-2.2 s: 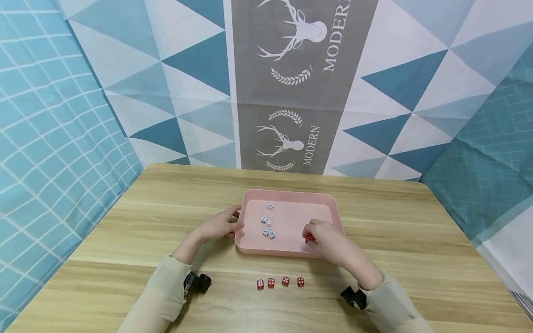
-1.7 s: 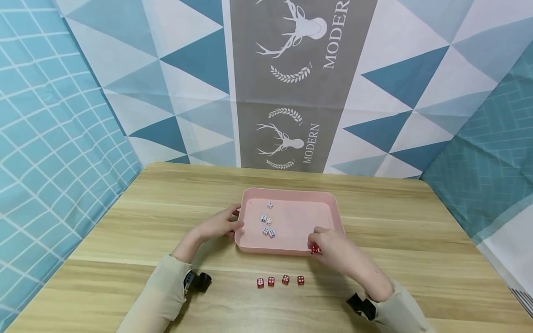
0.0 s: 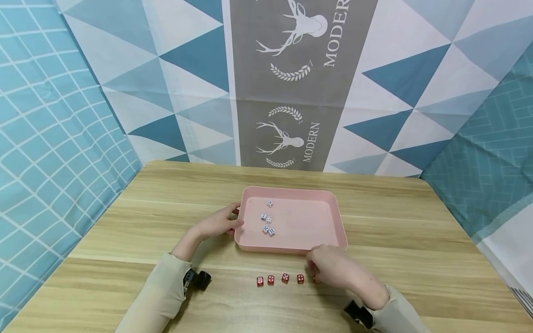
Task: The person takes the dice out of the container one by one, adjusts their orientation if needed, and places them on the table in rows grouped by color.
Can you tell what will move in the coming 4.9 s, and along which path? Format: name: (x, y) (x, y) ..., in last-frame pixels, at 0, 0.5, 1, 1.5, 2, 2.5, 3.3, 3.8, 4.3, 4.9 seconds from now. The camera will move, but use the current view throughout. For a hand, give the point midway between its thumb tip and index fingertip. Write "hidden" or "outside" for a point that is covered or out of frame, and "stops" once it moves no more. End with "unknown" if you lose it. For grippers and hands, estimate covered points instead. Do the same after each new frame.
white die: (271, 232) (271, 232) (271, 232) (271, 232) (271, 232) (271, 231) (271, 234) (272, 240) (273, 247) (270, 266)
right hand: (312, 276) (300, 255) (285, 236) (270, 227) (263, 227) (267, 235) (265, 239) (264, 244) (266, 250) (264, 272)

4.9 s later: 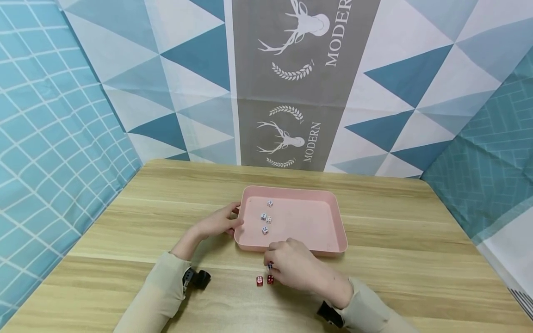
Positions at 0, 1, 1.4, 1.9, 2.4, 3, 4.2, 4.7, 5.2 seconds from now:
white die: (271, 265) (264, 291) (264, 295) (265, 298) stops
white die: (264, 230) (264, 230) (264, 230) (264, 230) (264, 230) hidden (266, 232) (268, 234) (274, 239)
right hand: (264, 272) (257, 297) (258, 301) (259, 304) (255, 281) (258, 236) (261, 237) (261, 238) (265, 243)

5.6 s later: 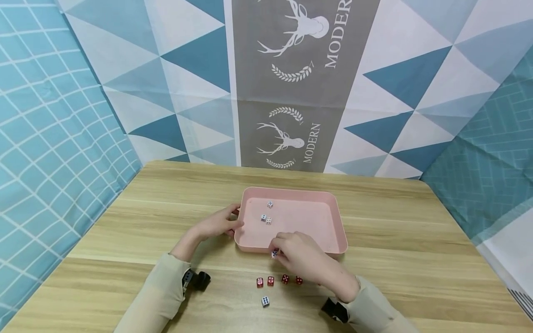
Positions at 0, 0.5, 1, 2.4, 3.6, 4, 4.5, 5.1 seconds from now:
white die: (275, 253) (276, 271) (276, 287) (276, 294) stops
right hand: (267, 258) (269, 277) (268, 292) (269, 293) (269, 264) (269, 253) (267, 243) (262, 229)

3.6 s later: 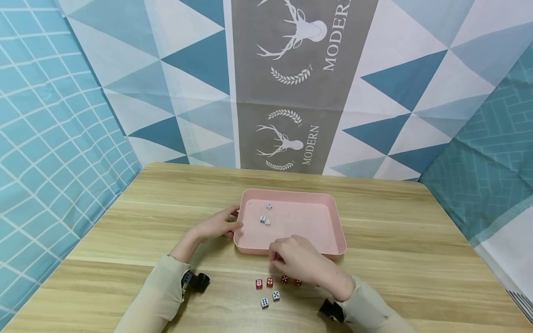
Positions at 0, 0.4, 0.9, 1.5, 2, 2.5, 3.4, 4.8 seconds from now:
white die: (267, 222) (267, 222) (267, 222) (268, 222) (268, 221) (272, 232) (275, 239) (286, 247)
right hand: (268, 264) (268, 254) (266, 244) (261, 230) (263, 234) (266, 236) (274, 240) (283, 249)

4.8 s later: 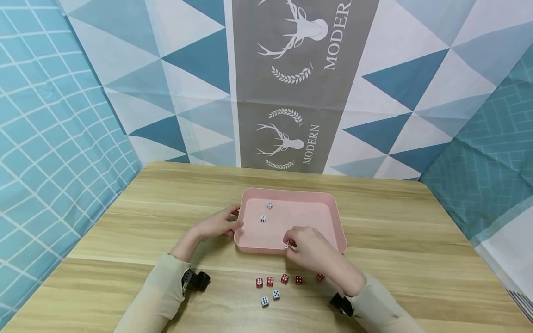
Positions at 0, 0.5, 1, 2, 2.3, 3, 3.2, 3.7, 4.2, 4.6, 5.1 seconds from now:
white die: (286, 246) (288, 258) (288, 276) (288, 292) stops
right hand: (284, 249) (285, 260) (285, 279) (284, 295) (283, 293) (283, 256) (284, 244) (272, 225) (260, 224) (258, 228) (257, 229)

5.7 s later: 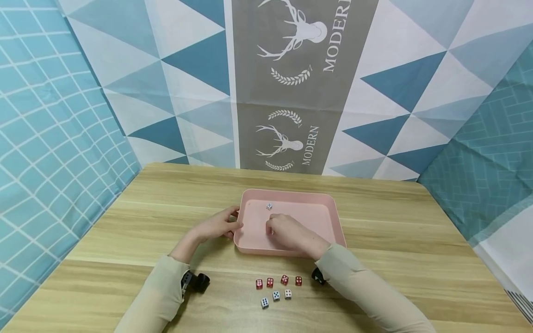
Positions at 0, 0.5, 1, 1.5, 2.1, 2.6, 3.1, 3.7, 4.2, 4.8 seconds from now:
white die: (271, 231) (278, 233) (286, 237) (294, 241) (300, 255) (300, 270) (300, 284) (301, 293) stops
right hand: (266, 235) (271, 235) (278, 240) (285, 246) (292, 260) (294, 275) (293, 290) (295, 300) (294, 292) (292, 249)

